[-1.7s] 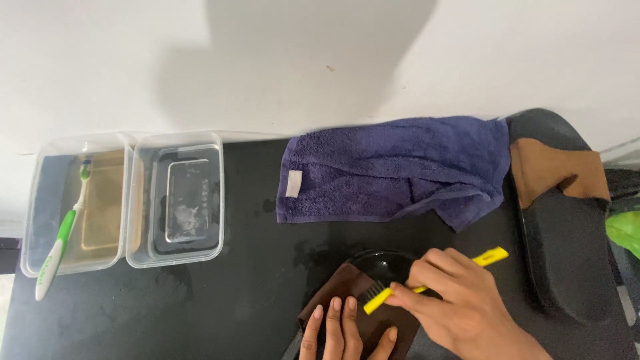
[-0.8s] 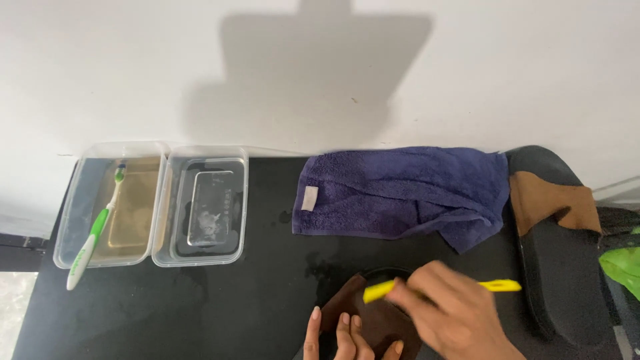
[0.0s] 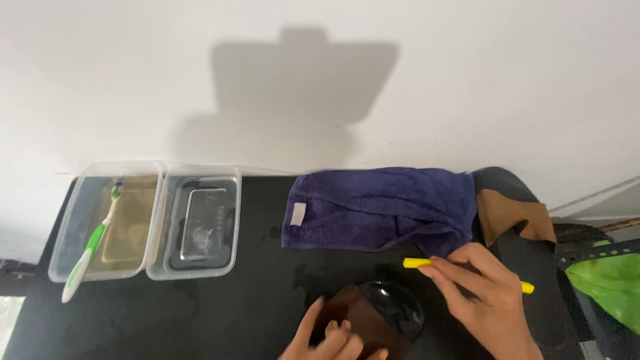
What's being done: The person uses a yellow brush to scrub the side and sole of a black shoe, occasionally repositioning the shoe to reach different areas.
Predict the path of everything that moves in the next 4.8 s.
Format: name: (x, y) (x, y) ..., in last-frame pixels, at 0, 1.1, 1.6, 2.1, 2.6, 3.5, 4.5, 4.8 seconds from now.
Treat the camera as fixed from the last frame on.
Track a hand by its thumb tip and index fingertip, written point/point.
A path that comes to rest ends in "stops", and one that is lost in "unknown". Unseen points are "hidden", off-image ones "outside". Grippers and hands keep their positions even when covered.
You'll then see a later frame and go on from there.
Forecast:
yellow brush with black bristles: (468, 273) (204, 221) (173, 188) (209, 239) (381, 273) (378, 290) (420, 320) (427, 321)
black slide sandal with brown strap: (362, 327) hidden hidden hidden (320, 320) (342, 326) (335, 322) (333, 323)
right hand: (426, 270)/(430, 261) (145, 246)/(170, 245) (147, 218)/(152, 218) (183, 244)/(183, 249) (348, 310)/(343, 300) (336, 331)/(349, 325) (368, 329)/(361, 320) (367, 338)/(362, 336)

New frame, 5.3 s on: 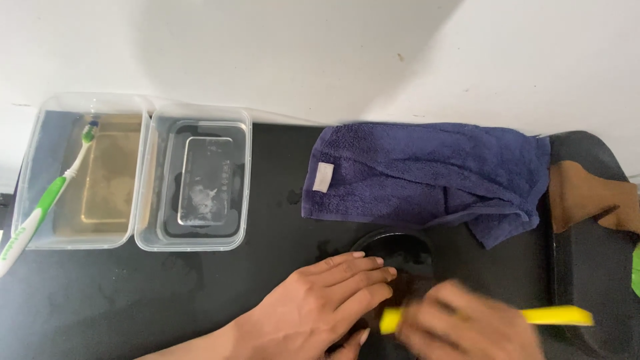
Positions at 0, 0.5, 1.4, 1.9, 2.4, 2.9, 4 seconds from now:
yellow brush with black bristles: (485, 318) (478, 328) (510, 299) (507, 307) (506, 307) (475, 327) (492, 305)
black slide sandal with brown strap: (390, 308) (388, 310) (394, 312) (394, 318) (397, 322) (395, 328) (406, 334)
left hand: (371, 329)/(393, 290) (372, 334)/(396, 289) (369, 335)/(397, 288) (371, 343)/(401, 284) (380, 331)/(388, 290) (380, 321)/(389, 294) (377, 344)/(385, 310)
right hand: (418, 324)/(405, 320) (403, 318)/(404, 314) (408, 275)/(402, 265) (413, 306)/(410, 305) (420, 318)/(421, 312) (423, 353)/(403, 340) (415, 304)/(413, 302)

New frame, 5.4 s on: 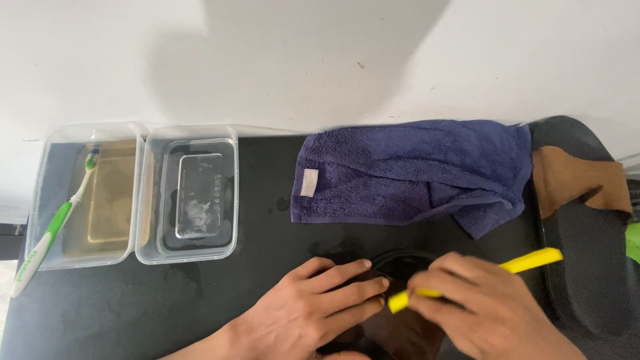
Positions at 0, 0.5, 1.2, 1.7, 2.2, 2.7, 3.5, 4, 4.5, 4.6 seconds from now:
yellow brush with black bristles: (474, 277) (499, 268) (488, 274) (497, 271) (491, 274) (487, 282) (488, 264) (491, 270) (490, 282) (486, 278)
left hand: (371, 357)/(386, 302) (373, 355)/(385, 307) (374, 352)/(386, 307) (375, 353)/(386, 306) (376, 353)/(387, 307) (372, 337)/(387, 308) (377, 340)/(387, 307) (379, 348)/(388, 307) (379, 351)/(389, 307) (378, 354)/(388, 305)
right hand: (420, 303)/(411, 296) (436, 290)/(423, 280) (428, 295)/(417, 288) (428, 293)/(419, 287) (416, 300)/(421, 298) (406, 314)/(426, 314) (440, 284)/(417, 278) (422, 297)/(422, 286) (416, 316)/(440, 322) (413, 309)/(430, 311)

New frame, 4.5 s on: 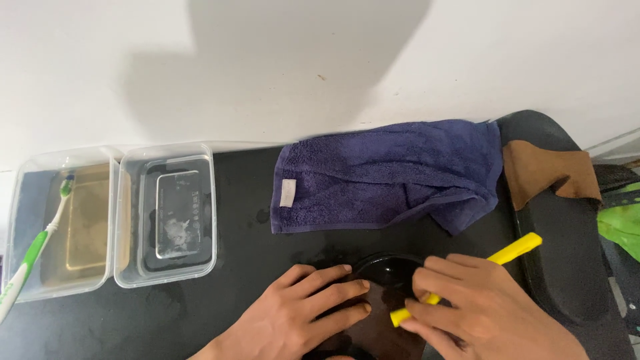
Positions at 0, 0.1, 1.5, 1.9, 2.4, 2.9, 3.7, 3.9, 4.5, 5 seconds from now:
yellow brush with black bristles: (465, 278) (461, 275) (431, 290) (444, 314) (442, 306) (438, 288) (433, 284) (439, 301) (428, 315) (426, 306)
black slide sandal with brown strap: (382, 324) (381, 325) (380, 325) (378, 326) (377, 326) (376, 332) (378, 339) (374, 340) (371, 341) (367, 344)
left hand: (359, 356)/(370, 311) (358, 359)/(369, 309) (349, 351)/(369, 310) (342, 339)/(370, 308) (342, 339)/(369, 311) (346, 333)/(366, 301) (342, 334)/(362, 297) (342, 336)/(363, 299) (348, 350)/(369, 303) (351, 359)/(366, 294)
right hand: (397, 317)/(421, 322) (394, 311)/(409, 311) (371, 324)/(376, 328) (380, 357)/(410, 352) outside (375, 325)/(396, 323) (370, 318)/(374, 308) (380, 337)/(387, 338) (377, 358)/(384, 354) (369, 345)/(373, 340)

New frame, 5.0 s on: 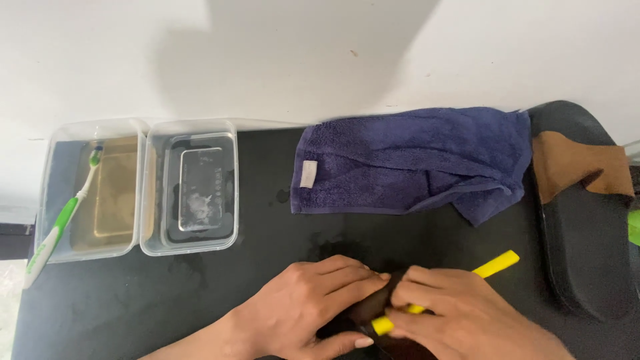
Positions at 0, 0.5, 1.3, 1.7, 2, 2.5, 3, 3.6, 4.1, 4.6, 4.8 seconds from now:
yellow brush with black bristles: (445, 291) (477, 269) (491, 266) (477, 288) (492, 283) (510, 290) (465, 303) (486, 291) (494, 280) (484, 262) (474, 271)
black slide sandal with brown strap: (386, 324) (398, 323) (402, 317) (396, 315) (391, 306) (390, 303) (381, 307) (390, 312) (392, 316) (391, 324) (391, 323)
left hand: (370, 338)/(386, 276) (369, 334)/(386, 265) (370, 346)/(390, 295) (364, 327)/(383, 306) (363, 325)/(377, 305) (368, 332)/(371, 324) (362, 338)/(371, 335) (361, 351)/(384, 340) (368, 346)/(383, 340) (375, 319)/(395, 303) (374, 324)/(395, 303)
right hand: (386, 326)/(390, 322) (401, 283)/(405, 283) (410, 287)/(423, 284) (408, 311)/(419, 309) (414, 307)/(427, 306) (417, 267)/(423, 275) (400, 313)/(414, 321) (409, 284)/(407, 291) (412, 262)/(422, 268) (440, 271)/(427, 265) (421, 286)/(420, 280)

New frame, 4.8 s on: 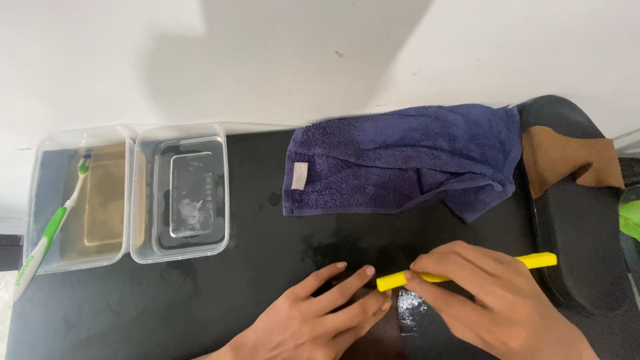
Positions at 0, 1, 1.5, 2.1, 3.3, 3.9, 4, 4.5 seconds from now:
yellow brush with black bristles: (466, 271) (458, 282) (451, 291) (445, 292) (459, 280) (455, 292) (450, 301) (462, 289)
black slide sandal with brown strap: (386, 325) (381, 322) (376, 331) (377, 335) (384, 344) stops
left hand: (369, 326)/(389, 304) (377, 338)/(383, 287) (378, 333)/(392, 300) (383, 336)/(386, 317) (378, 346)/(384, 318) stops
right hand: (414, 287)/(412, 281) (417, 313)/(415, 312) (410, 343)/(409, 325) (403, 338)/(411, 330) (410, 326)/(426, 316) (409, 337)/(424, 329) (411, 336)/(417, 341) (414, 329)/(426, 321)

